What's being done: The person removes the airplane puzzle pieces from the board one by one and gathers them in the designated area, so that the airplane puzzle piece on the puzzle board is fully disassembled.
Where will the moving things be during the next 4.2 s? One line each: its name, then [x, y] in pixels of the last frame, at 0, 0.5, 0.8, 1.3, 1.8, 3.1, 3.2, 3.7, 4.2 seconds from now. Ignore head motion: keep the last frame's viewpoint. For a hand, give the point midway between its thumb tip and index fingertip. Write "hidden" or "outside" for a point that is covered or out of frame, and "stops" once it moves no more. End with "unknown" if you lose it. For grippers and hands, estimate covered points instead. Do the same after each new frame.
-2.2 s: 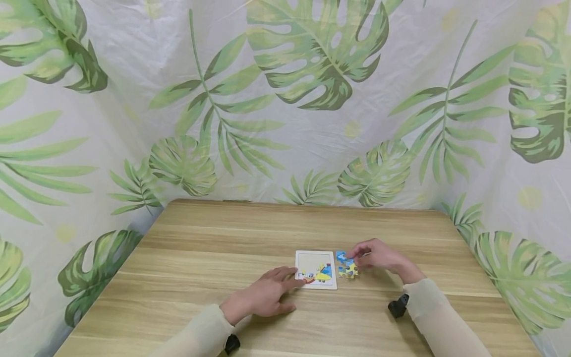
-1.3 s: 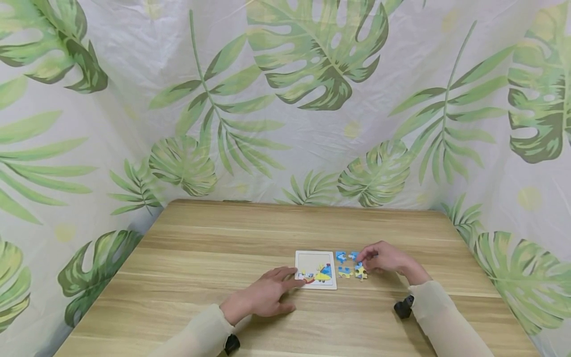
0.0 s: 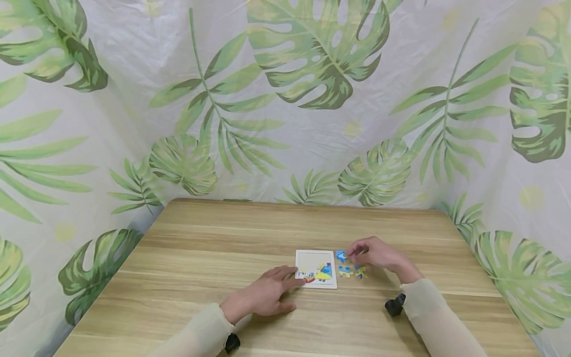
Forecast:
blue and yellow airplane tail puzzle piece: [327, 269] [327, 269] [327, 269] [327, 269] [327, 269] [327, 268] [327, 268] [335, 268] [341, 267]
right hand: [338, 256] [328, 258] [321, 260] [317, 262] [317, 260] [316, 260] [317, 260] [323, 260] [329, 259]

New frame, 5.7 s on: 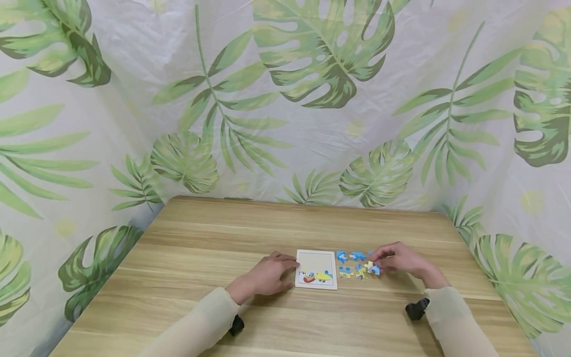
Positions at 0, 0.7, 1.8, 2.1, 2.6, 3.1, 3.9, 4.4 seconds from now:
right hand: [362, 261] [369, 266] [362, 261] [354, 258] [342, 258] [329, 260] [312, 261] [302, 267]

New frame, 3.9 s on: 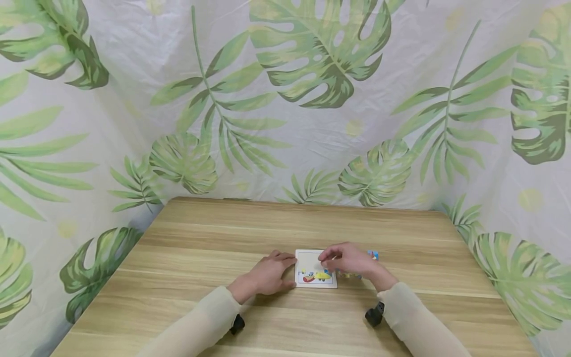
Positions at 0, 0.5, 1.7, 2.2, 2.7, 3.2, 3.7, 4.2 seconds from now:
white and red corner puzzle piece: [304, 278] [304, 278] [304, 277] [305, 276] [305, 276] [305, 276] [307, 277] [317, 277]
right hand: [311, 261] [301, 267] [297, 268] [297, 269] [297, 270] [296, 269] [299, 270] [308, 270]

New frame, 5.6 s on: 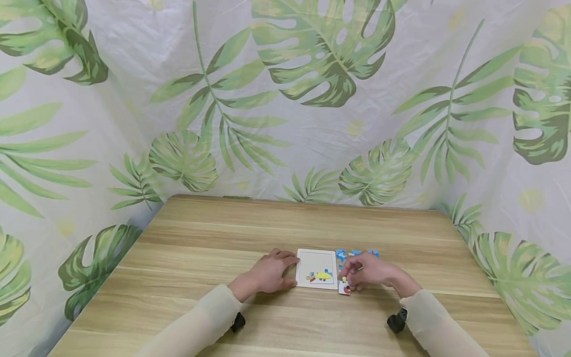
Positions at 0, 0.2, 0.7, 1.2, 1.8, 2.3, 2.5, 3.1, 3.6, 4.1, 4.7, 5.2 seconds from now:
yellow and white edge puzzle piece: [317, 277] [317, 277] [317, 277] [317, 277] [317, 277] [316, 276] [316, 277] [316, 277] [316, 276] [316, 277] [325, 277] [340, 278]
right hand: [334, 278] [336, 279] [337, 280] [327, 271] [314, 271] [309, 273] [308, 273] [308, 271] [307, 272] [306, 271] [316, 269] [329, 269]

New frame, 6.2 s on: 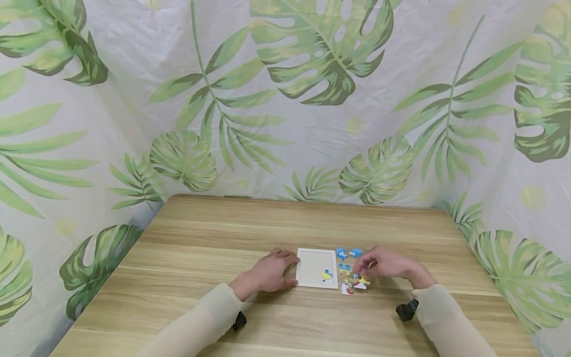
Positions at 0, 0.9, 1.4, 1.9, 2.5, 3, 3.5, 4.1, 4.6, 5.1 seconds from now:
yellow, blue and white corner puzzle piece: [327, 276] [327, 276] [327, 276] [327, 276] [327, 275] [326, 277] [326, 276] [325, 275] [331, 273] [345, 272]
right hand: [348, 274] [354, 279] [344, 272] [327, 268] [318, 269] [317, 269] [317, 269] [316, 267] [322, 266] [335, 264]

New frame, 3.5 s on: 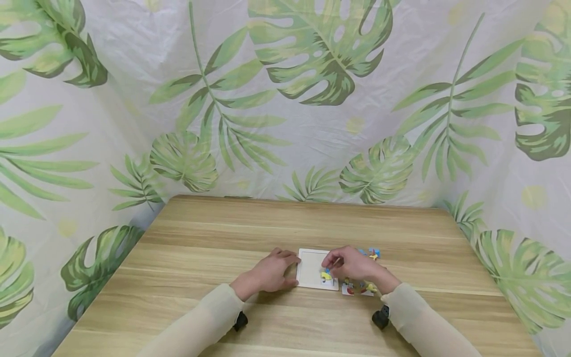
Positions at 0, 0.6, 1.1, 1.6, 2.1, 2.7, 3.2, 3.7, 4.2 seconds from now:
yellow, blue and white corner puzzle piece: [327, 277] [325, 275] [331, 273] [345, 272] [359, 277] [374, 281] [381, 286] [384, 288] hidden
right hand: [317, 269] [316, 267] [322, 266] [336, 265] [350, 268] [364, 273] [371, 278] [372, 280] unknown

